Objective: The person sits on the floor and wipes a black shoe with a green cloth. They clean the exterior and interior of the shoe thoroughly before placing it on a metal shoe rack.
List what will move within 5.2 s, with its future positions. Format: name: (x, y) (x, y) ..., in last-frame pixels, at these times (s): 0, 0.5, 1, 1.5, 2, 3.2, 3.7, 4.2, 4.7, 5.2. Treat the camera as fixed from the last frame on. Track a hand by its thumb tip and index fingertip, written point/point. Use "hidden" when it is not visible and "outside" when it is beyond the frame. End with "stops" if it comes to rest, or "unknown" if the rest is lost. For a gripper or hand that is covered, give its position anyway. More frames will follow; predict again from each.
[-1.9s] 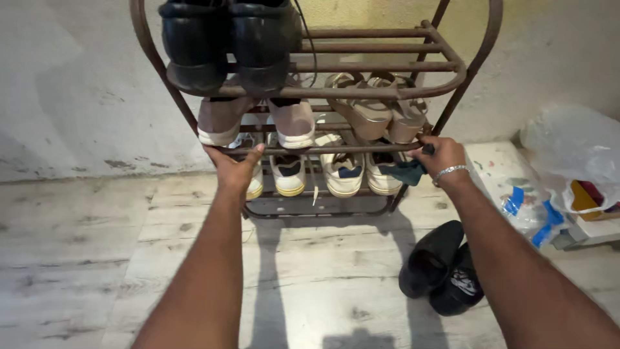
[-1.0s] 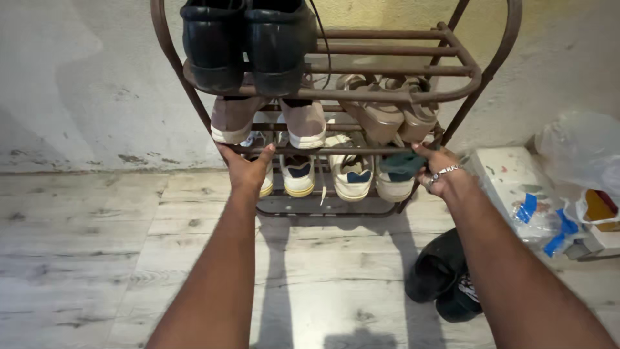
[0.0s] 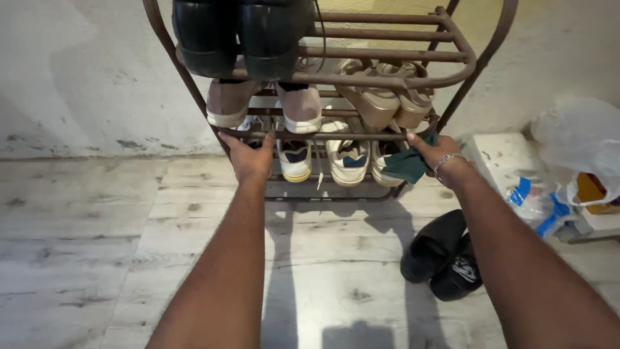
green cloth: (407, 163) (418, 183) (442, 224) (438, 232) (432, 234) (346, 221) (348, 232) (350, 224) (340, 222) (345, 219)
black lace-up shoe: (432, 245) (432, 245) (432, 245) (438, 227) (433, 228) (320, 247) (328, 251) (337, 240) (331, 245) (336, 240)
left hand: (274, 136)/(218, 135) (323, 141)/(317, 153) (419, 217)/(416, 217) (419, 242)/(419, 231) (407, 233)/(407, 232) (296, 227)/(298, 220) (301, 234)/(303, 226) (309, 229)/(311, 219) (299, 239)/(302, 229) (308, 237)/(310, 227)
right hand: (410, 136)/(415, 152) (421, 165)/(424, 168) (461, 217)/(446, 216) (452, 238)/(447, 230) (443, 236)/(438, 226) (341, 236)/(359, 223) (335, 255)/(361, 237) (344, 242)/(362, 230) (340, 237)/(350, 227) (349, 235)/(354, 227)

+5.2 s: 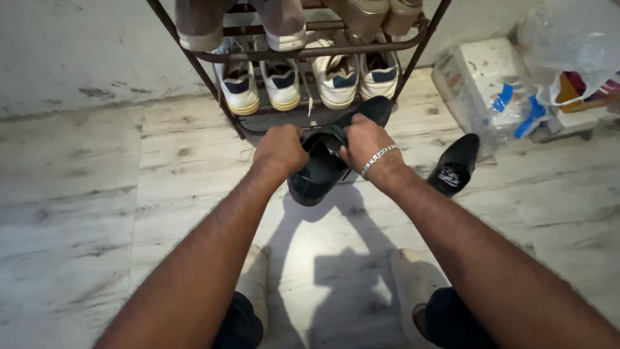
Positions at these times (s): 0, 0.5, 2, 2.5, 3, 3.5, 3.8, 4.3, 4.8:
green cloth: (338, 134) (342, 133) (356, 162) (379, 160) (397, 127) (375, 123) (372, 115) (351, 112) (354, 119)
black lace-up shoe: (331, 153) (337, 154) (323, 161) (334, 155) (332, 151) (334, 148) (338, 145) (333, 141) (329, 139)
left hand: (302, 155)/(303, 147) (321, 134)/(308, 143) (320, 156)/(311, 176) (299, 191)/(278, 123) (290, 167)/(275, 127) (310, 162)/(290, 117) (309, 163)/(288, 117) (308, 161)/(285, 114) (306, 158)/(281, 114)
right hand: (343, 149)/(349, 141) (345, 146)/(352, 139) (368, 177)/(354, 127) (384, 165)/(372, 117) (388, 135)/(384, 113) (362, 115)/(367, 104) (367, 116)/(366, 101) (356, 110)/(359, 99) (353, 109)/(363, 92)

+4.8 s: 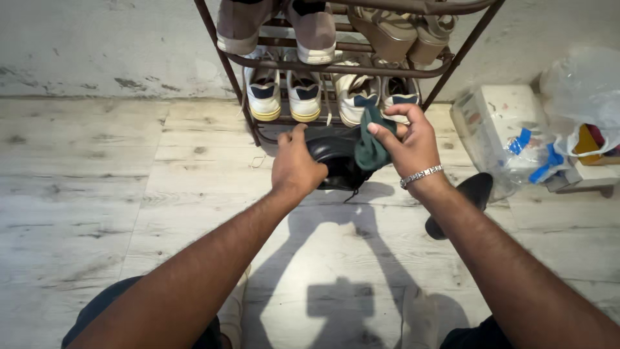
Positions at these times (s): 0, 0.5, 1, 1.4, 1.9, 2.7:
green cloth: (372, 139) (365, 137) (358, 143) (361, 136) (355, 141) (367, 153)
left hand: (320, 171)/(301, 125) (315, 164)/(296, 122) (315, 162)/(292, 121) (311, 160)/(289, 122) (313, 158)/(288, 118) (326, 166)/(306, 122)
right hand: (373, 129)/(384, 114) (380, 146)/(374, 107) (386, 137)/(378, 124) (391, 134)/(382, 116) (401, 146)/(389, 150) (375, 139)/(370, 126)

